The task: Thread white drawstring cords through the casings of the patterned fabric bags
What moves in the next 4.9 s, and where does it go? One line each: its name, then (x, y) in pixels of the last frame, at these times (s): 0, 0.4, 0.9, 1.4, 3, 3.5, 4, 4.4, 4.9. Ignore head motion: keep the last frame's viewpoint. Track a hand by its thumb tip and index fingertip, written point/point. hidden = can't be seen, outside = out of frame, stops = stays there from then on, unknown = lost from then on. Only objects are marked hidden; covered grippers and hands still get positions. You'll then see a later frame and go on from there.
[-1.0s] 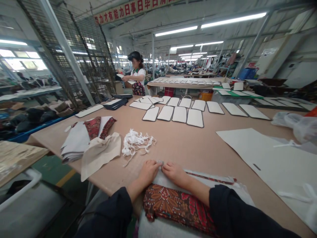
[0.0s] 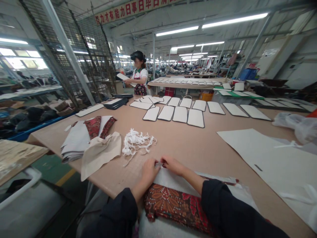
patterned fabric panel with white backing: (181, 182) (179, 181) (179, 181) (180, 181) hidden hidden (159, 181) (205, 214) (205, 214)
left hand: (158, 166)/(157, 164) (160, 169)/(161, 170) (161, 169)/(162, 168) (161, 169)/(162, 168) unknown

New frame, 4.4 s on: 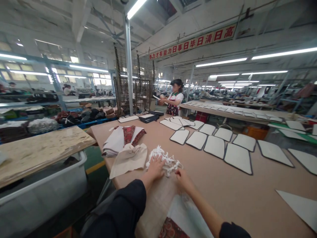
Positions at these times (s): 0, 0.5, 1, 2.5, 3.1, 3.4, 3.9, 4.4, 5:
white cord strip: hidden hidden (310, 204) (250, 224) (231, 217) (231, 231) (229, 230) (229, 225) (234, 228)
pile of white cords: (163, 161) (163, 158) (160, 155) stops
left hand: (165, 173)/(167, 160) (164, 173)/(165, 161) (167, 162)/(168, 161) (209, 201)/(203, 203) (195, 194)/(192, 196) (188, 200)/(186, 204) (185, 198)/(185, 201) (193, 204)/(195, 204) (198, 209)/(210, 212)
right hand: (178, 175)/(175, 175) (174, 173)/(173, 174) (292, 204)/(297, 208) outside outside outside outside outside outside

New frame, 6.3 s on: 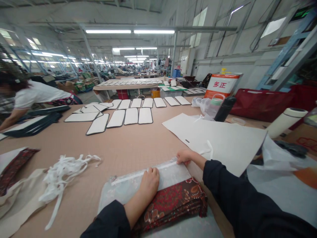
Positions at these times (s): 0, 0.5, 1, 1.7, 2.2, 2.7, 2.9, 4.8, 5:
patterned fabric panel with white backing: (167, 176) (167, 176) (167, 176) (173, 176) (178, 173) (179, 173) (178, 174) (150, 187) (138, 195)
white cord strip: (146, 171) (151, 174) (154, 170) (150, 169) (150, 170) (149, 170) (148, 171) (150, 173) (154, 173)
left hand: (156, 177)/(158, 175) (129, 190)/(132, 188) (130, 177)/(131, 178) (175, 161)/(174, 162) (176, 163)/(177, 162) (176, 165)/(177, 162) (176, 165)/(177, 163) (120, 184)/(122, 184) (122, 185)/(121, 187)
right hand: (181, 164)/(182, 163) (178, 171)/(172, 172) (183, 163)/(182, 165) (180, 161)/(177, 155) (177, 157)/(179, 160) (179, 158)/(177, 158) (178, 155)/(176, 156) unknown

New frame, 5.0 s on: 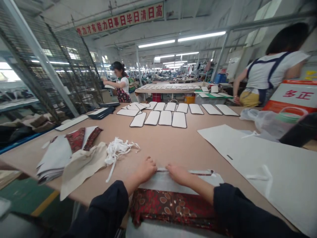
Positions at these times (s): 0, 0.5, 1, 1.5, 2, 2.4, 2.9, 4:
patterned fabric panel with white backing: (171, 183) (165, 182) (180, 180) (168, 183) (173, 185) (170, 184) (168, 183) (163, 182)
white cord strip: (186, 172) (180, 172) (178, 172) (180, 172) (183, 172) (188, 172) (189, 172) hidden
left hand: (156, 171)/(155, 173) (146, 175)/(147, 176) (147, 175)/(150, 173) (144, 171)/(147, 168) (148, 174)/(147, 169) (147, 172)/(147, 173) (145, 167)/(143, 164) (147, 174)/(149, 172)
right hand: (173, 172)/(169, 173) (165, 175)/(163, 178) (156, 179)/(153, 178) (167, 171)/(166, 173) (161, 179)/(159, 178) (156, 172)/(154, 168) (156, 170)/(149, 164) (149, 168)/(148, 167)

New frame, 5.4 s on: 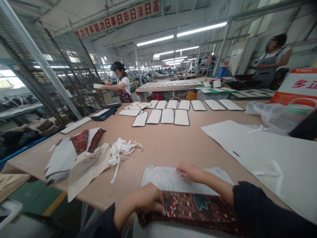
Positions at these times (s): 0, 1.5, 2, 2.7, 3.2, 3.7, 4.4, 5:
patterned fabric panel with white backing: hidden (170, 207) (191, 205) stops
white cord strip: hidden hidden hidden (187, 141) (182, 149) (179, 162) (183, 170) (183, 169)
pile of white cords: (122, 149) (122, 149) (120, 150) (127, 153) (130, 150) stops
right hand: (183, 175)/(180, 174) (160, 175)/(151, 172) unknown

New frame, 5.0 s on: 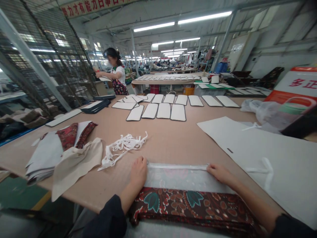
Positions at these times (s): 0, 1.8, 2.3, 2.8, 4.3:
patterned fabric panel with white backing: (181, 178) (181, 178) (181, 178) (215, 178) (215, 178)
white cord strip: (177, 167) (175, 165) (185, 164) (176, 164) (177, 163)
left hand: (146, 166)/(147, 165) (153, 170)/(161, 165) (164, 166)/(166, 169) (209, 174)/(209, 174) (212, 167)/(213, 166)
right hand: (209, 169)/(211, 174) (188, 175)/(184, 173) (221, 173)/(211, 168) (220, 167)/(216, 169) (215, 162)/(214, 164)

